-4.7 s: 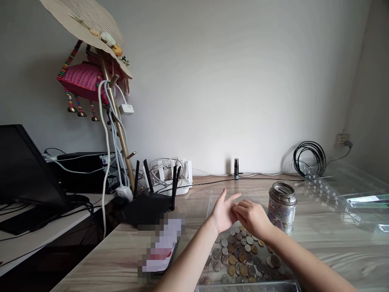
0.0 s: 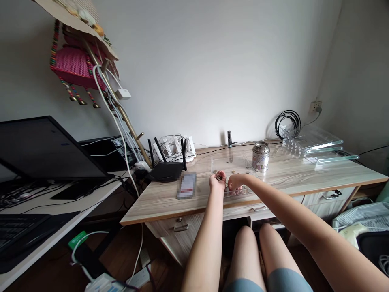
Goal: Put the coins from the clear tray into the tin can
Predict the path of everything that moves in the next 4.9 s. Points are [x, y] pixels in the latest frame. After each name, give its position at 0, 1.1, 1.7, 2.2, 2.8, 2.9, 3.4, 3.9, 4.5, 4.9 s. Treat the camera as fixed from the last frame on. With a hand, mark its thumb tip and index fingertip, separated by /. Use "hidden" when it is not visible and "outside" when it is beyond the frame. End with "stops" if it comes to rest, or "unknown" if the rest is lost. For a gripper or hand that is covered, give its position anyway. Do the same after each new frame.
handful of coins: [219, 177] [221, 177] [222, 178] [223, 178] [222, 180] [222, 179] [226, 167] [228, 161] stops
left hand: [215, 174]/[218, 172] [219, 172]/[220, 173] [222, 173]/[222, 172] [223, 173]/[224, 173] [222, 173]/[222, 174] [222, 173]/[222, 174] [229, 160]/[230, 163] [232, 157]/[230, 159] stops
right hand: [232, 194]/[230, 193] [251, 189]/[247, 187] [249, 190]/[247, 188] [232, 173]/[233, 172] [243, 180]/[242, 177] [243, 181]/[243, 179] [232, 161]/[233, 162] [252, 140]/[252, 139] [249, 144]/[247, 140] [241, 149]/[238, 146]

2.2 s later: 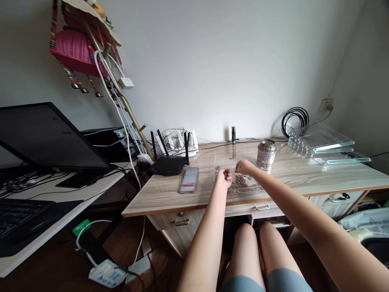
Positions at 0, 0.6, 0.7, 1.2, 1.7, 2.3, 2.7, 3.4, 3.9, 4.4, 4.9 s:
handful of coins: [226, 174] [225, 176] [225, 176] [229, 164] [232, 157] stops
left hand: [227, 169]/[227, 170] [225, 169]/[225, 170] [226, 170]/[226, 170] [233, 156]/[234, 159] [236, 153]/[234, 156] [234, 152]/[234, 155] [236, 153]/[235, 156] stops
right hand: [235, 170]/[236, 169] [247, 177]/[245, 175] [247, 178]/[246, 176] [236, 158]/[237, 159] [259, 137]/[258, 136] [255, 141]/[253, 137] [246, 146]/[243, 143] [251, 144]/[248, 141] [242, 149]/[239, 150] [267, 141]/[266, 141] [262, 138]/[262, 136]

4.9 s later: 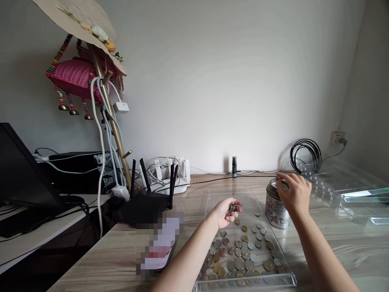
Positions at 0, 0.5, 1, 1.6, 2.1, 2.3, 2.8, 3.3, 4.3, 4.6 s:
left hand: [237, 201]/[240, 206] [235, 193]/[243, 212] [239, 199]/[244, 212] [234, 203]/[237, 203] [234, 194]/[240, 206] [238, 198]/[242, 209] [239, 200]/[245, 210] [239, 203]/[244, 212] [232, 199]/[233, 202] [234, 205]/[237, 200]
right hand: [278, 181]/[276, 177] [240, 215]/[239, 211] [241, 204]/[242, 209] [278, 183]/[281, 185] [234, 212]/[235, 210] [237, 207]/[240, 213] [264, 182]/[266, 186] [276, 183]/[281, 188] [232, 215]/[229, 219] [266, 179]/[262, 175]

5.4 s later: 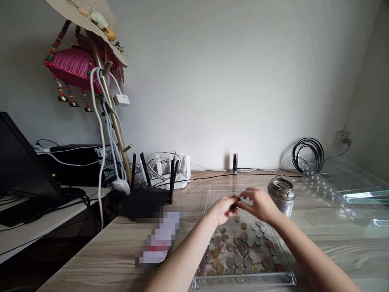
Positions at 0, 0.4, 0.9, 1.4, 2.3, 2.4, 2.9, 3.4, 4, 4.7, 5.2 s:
left hand: [240, 199]/[241, 201] [238, 198]/[240, 202] [240, 200]/[242, 204] [238, 195]/[241, 203] [237, 200]/[239, 199] [237, 198]/[240, 198] [237, 195]/[243, 203] [234, 193]/[242, 199] [234, 191]/[243, 200] stops
right hand: [243, 200]/[243, 198] [259, 183]/[255, 182] [280, 178]/[280, 178] [241, 199]/[241, 203] [279, 178]/[278, 177] [273, 178]/[271, 175] [245, 195]/[245, 195] [283, 181]/[282, 181] [243, 209]/[240, 210] [274, 178]/[273, 177] [244, 198]/[242, 197]

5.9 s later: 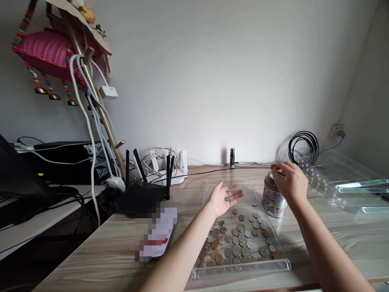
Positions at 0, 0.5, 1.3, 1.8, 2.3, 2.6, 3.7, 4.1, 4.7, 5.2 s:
handful of coins: hidden hidden hidden hidden hidden hidden hidden [236, 225] [222, 229] [214, 226]
right hand: [272, 171]/[270, 169] [233, 202]/[233, 202] [280, 176]/[278, 176] [241, 226]/[239, 217] [251, 264]/[241, 257] [256, 268]/[252, 261] [249, 247]/[252, 239] [261, 253]/[262, 244] [253, 261]/[249, 251] [246, 253]/[239, 240]

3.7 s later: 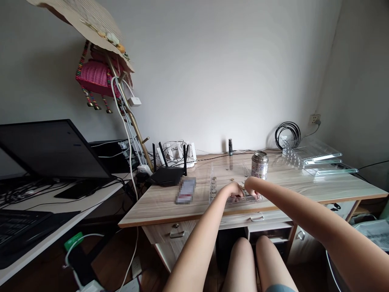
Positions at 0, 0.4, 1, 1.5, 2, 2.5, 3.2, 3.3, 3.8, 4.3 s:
handful of coins: hidden [230, 181] [222, 184] [217, 183] [212, 181] [215, 183] [205, 184] stops
left hand: [245, 195]/[245, 192] [231, 178]/[232, 175] [223, 176]/[223, 181] [224, 178]/[221, 181] [214, 176]/[214, 177] [212, 179]/[214, 177] [204, 179]/[203, 178] [204, 179]/[203, 177] [206, 180]/[205, 178] [206, 180]/[205, 178]
right hand: [239, 194]/[241, 190] [245, 193]/[246, 190] [240, 198]/[238, 195] [237, 196]/[233, 192] [231, 194]/[230, 190] [232, 194]/[233, 189] [215, 199]/[217, 196] [214, 200]/[215, 197] [216, 201]/[215, 201] [218, 205]/[217, 202]

